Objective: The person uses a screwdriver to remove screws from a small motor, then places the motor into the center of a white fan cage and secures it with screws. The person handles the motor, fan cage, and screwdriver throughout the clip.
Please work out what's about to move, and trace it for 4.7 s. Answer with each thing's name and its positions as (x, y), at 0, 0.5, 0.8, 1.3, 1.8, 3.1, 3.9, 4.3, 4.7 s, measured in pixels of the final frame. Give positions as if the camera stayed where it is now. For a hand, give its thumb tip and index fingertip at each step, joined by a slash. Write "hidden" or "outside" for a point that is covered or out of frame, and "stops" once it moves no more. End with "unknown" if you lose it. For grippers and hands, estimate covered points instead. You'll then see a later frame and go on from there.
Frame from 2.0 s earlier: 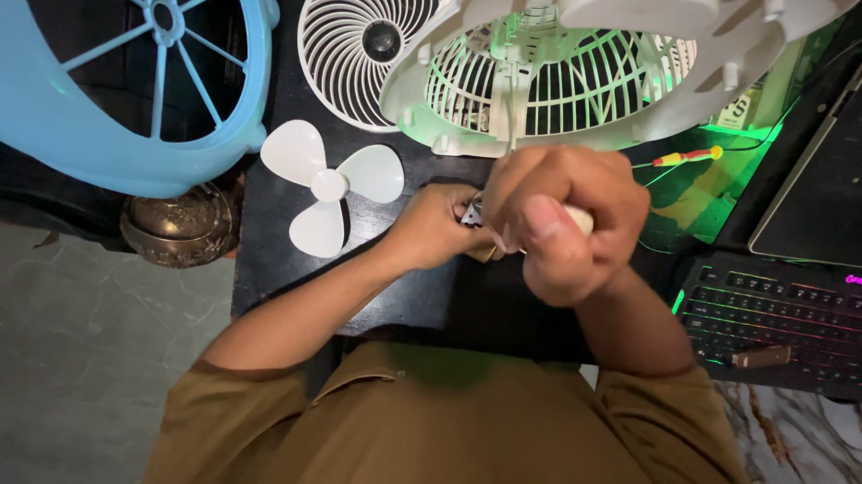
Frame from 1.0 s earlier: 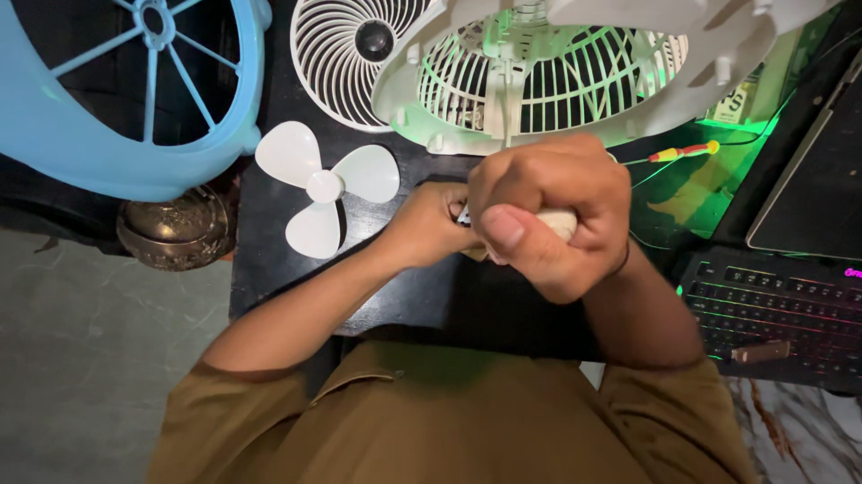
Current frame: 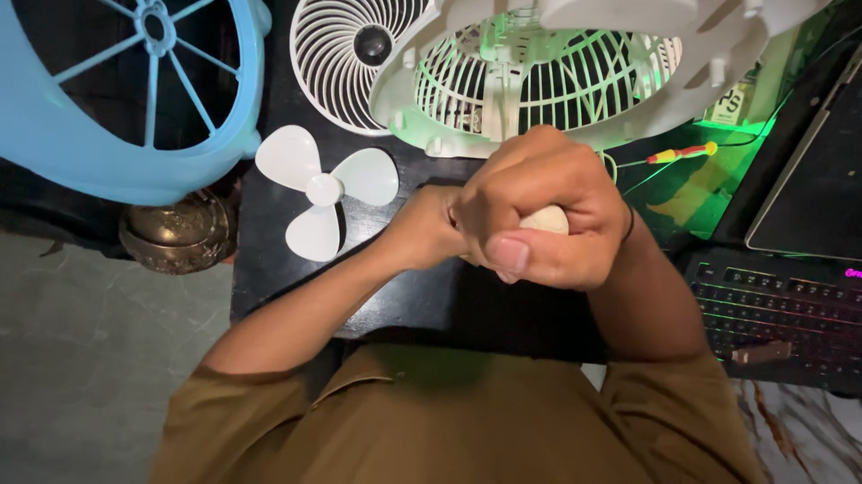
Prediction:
screwdriver with stars-and-stripes handle: (539, 222) (549, 208) (663, 205) (535, 247) (497, 292) (507, 299) stops
small motor with yellow coil: (469, 224) (469, 224) (487, 212) (475, 187) (476, 183) (502, 207) (516, 206) (513, 206) (507, 203)
left hand: (491, 243)/(476, 233) (495, 242)/(482, 236) (495, 224)/(495, 206) (484, 197)/(481, 164) (484, 191)/(485, 162) (478, 221)/(496, 179) (482, 226)/(503, 183) (486, 226)/(501, 184) (492, 228)/(491, 173)
right hand: (501, 247)/(527, 260) (516, 221)/(539, 243) (713, 130)/(717, 146) (498, 229)/(529, 185) (456, 278)/(457, 250) (520, 223)/(525, 207) (529, 220)/(535, 222) (530, 220)/(539, 213) (519, 232)/(537, 188)

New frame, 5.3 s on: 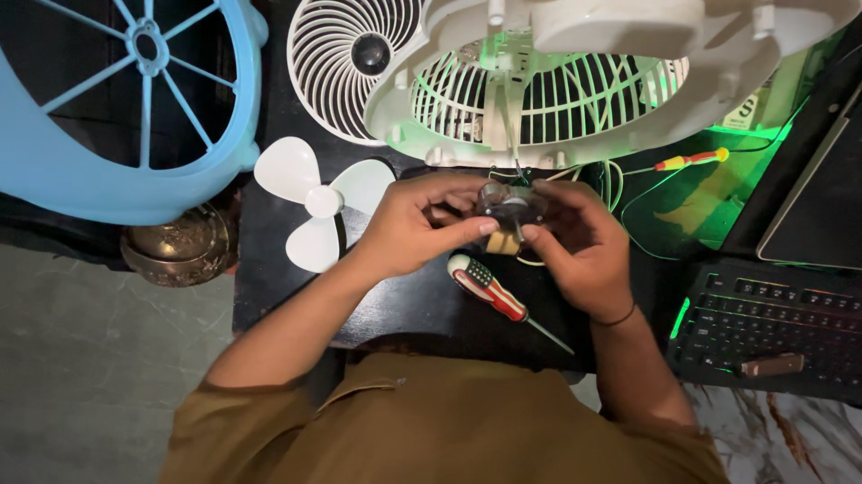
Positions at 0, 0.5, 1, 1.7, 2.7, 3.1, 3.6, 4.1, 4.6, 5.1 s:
small motor with yellow coil: (509, 214) (518, 208) (551, 205) (598, 189) (636, 211) (626, 183) (582, 163) (535, 180) (508, 168) (498, 136)
white bear-shaped fan cage: (558, 75) (558, 75) (558, 75) (544, 72) (509, 161) (500, 152) (502, 162) stops
left hand: (484, 228)/(491, 185) (484, 227)/(494, 180) (452, 192)/(429, 154) (400, 88)/(398, 61) (387, 124)/(389, 135) (400, 124)/(380, 100) (437, 127)/(391, 54) (525, 237)/(525, 125) (498, 220)/(497, 113) (502, 201)/(481, 80)
right hand: (528, 232)/(538, 186) (533, 232)/(543, 178) (572, 223)/(579, 179) (628, 214)/(636, 165) (680, 241)/(669, 175) (668, 209)/(667, 145) (628, 178)/(622, 134) (581, 174)/(561, 135) (571, 182)/(567, 120) (529, 225)/(521, 179)

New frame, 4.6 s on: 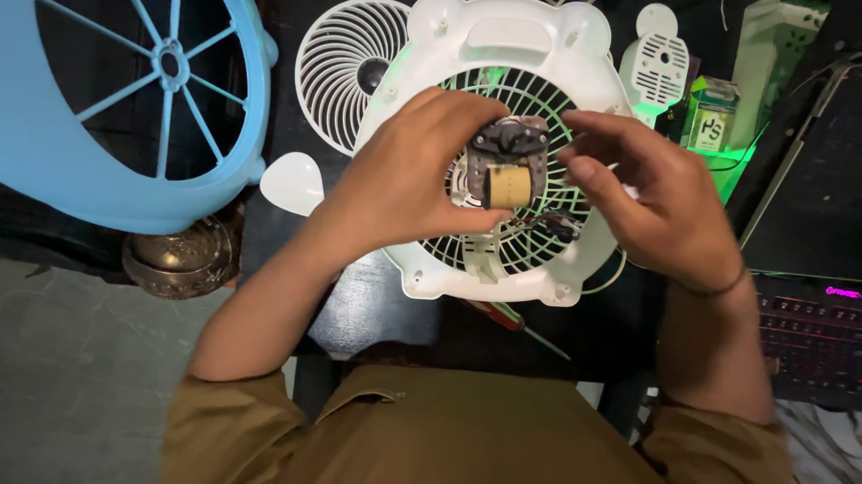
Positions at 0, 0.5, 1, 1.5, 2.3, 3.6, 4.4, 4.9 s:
small motor with yellow coil: (508, 164) (499, 135) (488, 120) (471, 92) (477, 95) (519, 156) (532, 166) (533, 174)
left hand: (498, 215)/(499, 112) (502, 196)/(484, 84) (499, 172)/(468, 78) (495, 141)/(449, 49) (497, 141)/(455, 54) (510, 201)/(521, 96) (477, 206)/(457, 175) (468, 196)/(450, 172)
right hand: (566, 179)/(561, 124) (526, 224)/(518, 181) (502, 164)/(483, 134) (507, 153)/(497, 125) (517, 134)/(496, 113) (541, 213)/(537, 98) (542, 210)/(554, 124) (543, 216)/(547, 133)

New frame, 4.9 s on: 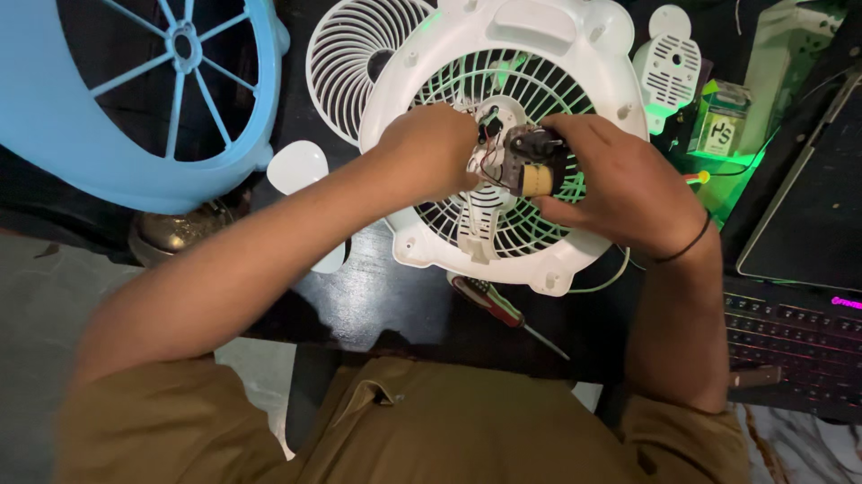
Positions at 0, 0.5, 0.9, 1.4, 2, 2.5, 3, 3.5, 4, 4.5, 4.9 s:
small motor with yellow coil: (532, 161) (533, 163) (532, 161) (536, 154) (537, 153) (538, 152) (539, 156) (529, 176) (550, 155) (561, 140) (564, 133)
white bear-shaped fan cage: (501, 144) (501, 144) (501, 144) (501, 144) (501, 144) (501, 144) (502, 149) (509, 184) (497, 179) stops
left hand: (468, 184)/(451, 161) (463, 162)/(459, 148) (461, 146)/(463, 142) (459, 146)/(467, 129) (474, 140)/(477, 127) (465, 135)/(468, 136) (463, 150)/(464, 152) (456, 188)/(462, 190) (478, 214)/(463, 202) (452, 222)/(456, 216) (462, 230)/(469, 202)
right hand: (541, 204)/(547, 120) (541, 205)/(548, 122) (544, 204)/(547, 122) (550, 197)/(555, 113) (546, 194)/(554, 112) (549, 196)/(556, 110) (551, 199)/(554, 116) (547, 215)/(539, 134) (560, 201)/(565, 111) (572, 183)/(586, 92) (571, 178)/(586, 81)

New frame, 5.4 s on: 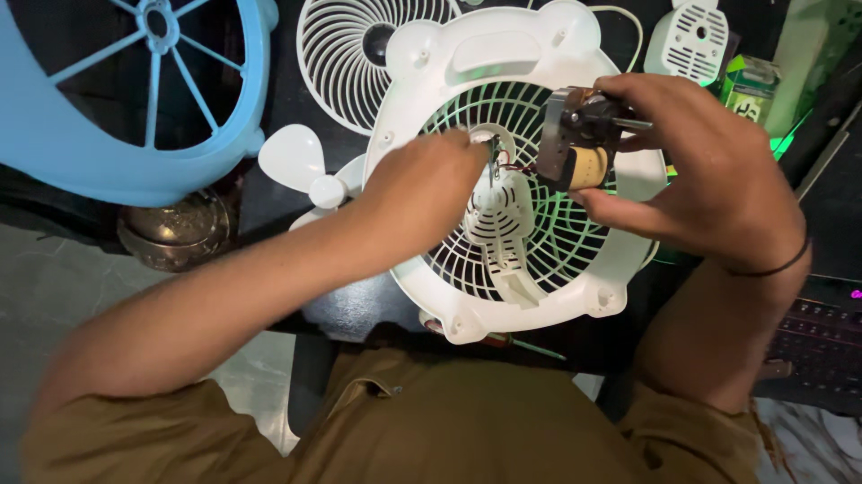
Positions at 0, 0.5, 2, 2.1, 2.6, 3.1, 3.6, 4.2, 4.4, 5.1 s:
small motor with yellow coil: (578, 140) (582, 147) (555, 169) (562, 164) (572, 167) (573, 165) (520, 199) stops
left hand: (453, 183)/(466, 172) (477, 150)/(497, 148) (479, 153)/(490, 145) (485, 164)/(491, 160) (486, 173)/(488, 167) (491, 185)/(493, 184) (462, 162)/(482, 158) (448, 215)/(451, 210) (458, 208)/(460, 205) (471, 172)/(473, 168)
right hand: (587, 186)/(609, 83) (594, 190)/(613, 88) (572, 210)/(569, 117) (578, 207)/(581, 112) (591, 214)/(590, 116) (586, 211)/(592, 114) (540, 237)/(526, 154) (534, 237)/(514, 159) stops

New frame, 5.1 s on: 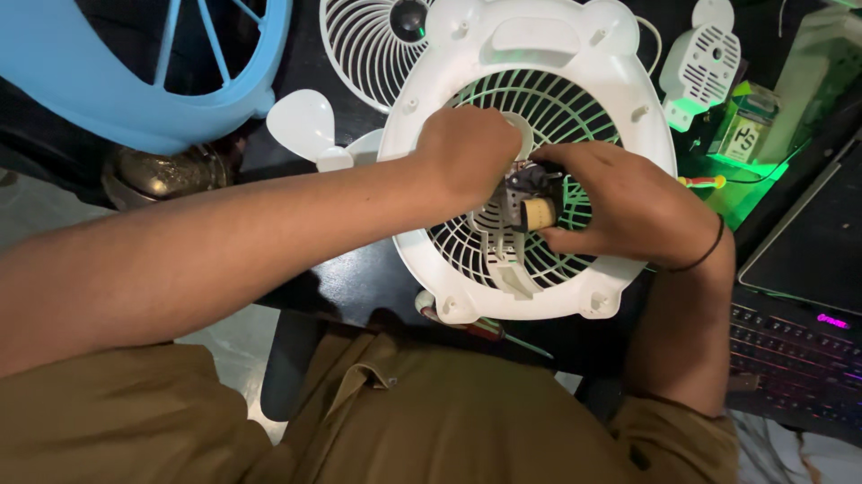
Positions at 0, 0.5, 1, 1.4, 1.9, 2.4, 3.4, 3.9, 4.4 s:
small motor with yellow coil: (532, 196) (527, 189) (518, 192) (516, 195) (512, 194) (515, 191) stops
left hand: (487, 164)/(489, 160) (474, 168)/(479, 167) (479, 182)/(481, 173) (480, 206)/(504, 159) (470, 205)/(495, 166) (480, 217)/(492, 159) stops
right hand: (551, 237)/(540, 154) (544, 227)/(541, 144) (529, 231)/(530, 151) (527, 232)/(530, 154) (524, 233)/(529, 154) (544, 218)/(533, 143) (553, 210)/(542, 148) (551, 213)/(541, 152) (545, 224)/(537, 147)

